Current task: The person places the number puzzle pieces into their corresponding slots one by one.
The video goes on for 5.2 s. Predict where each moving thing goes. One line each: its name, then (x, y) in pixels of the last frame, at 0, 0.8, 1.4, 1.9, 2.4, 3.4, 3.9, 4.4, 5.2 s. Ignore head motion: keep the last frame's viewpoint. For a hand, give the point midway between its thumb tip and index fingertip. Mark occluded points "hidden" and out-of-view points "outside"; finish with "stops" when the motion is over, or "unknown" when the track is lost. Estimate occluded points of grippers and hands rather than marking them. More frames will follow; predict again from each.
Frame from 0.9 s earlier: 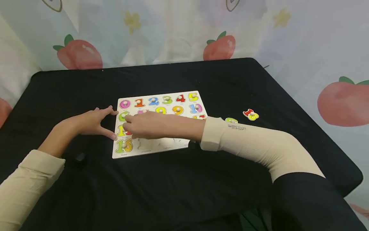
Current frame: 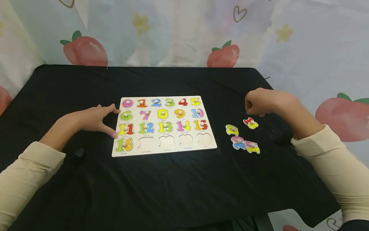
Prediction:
yellow and pink number 17 piece: (252, 147) (253, 145) (195, 137) (153, 143) (145, 143) stops
red and yellow number 18 piece: (251, 123) (251, 123) (251, 123) (251, 123) (251, 123) hidden hidden hidden (213, 131)

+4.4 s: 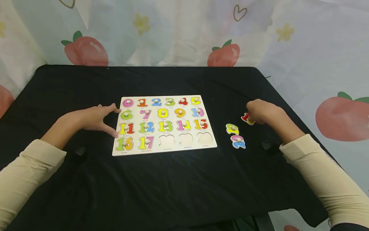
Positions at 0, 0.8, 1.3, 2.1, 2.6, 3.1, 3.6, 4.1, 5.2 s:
red and yellow number 18 piece: hidden (213, 130) (172, 139) (166, 141) stops
yellow and green number 19 piece: (232, 129) (232, 129) (232, 129) (232, 129) (232, 129) (228, 129) (201, 134) (193, 142) (186, 141)

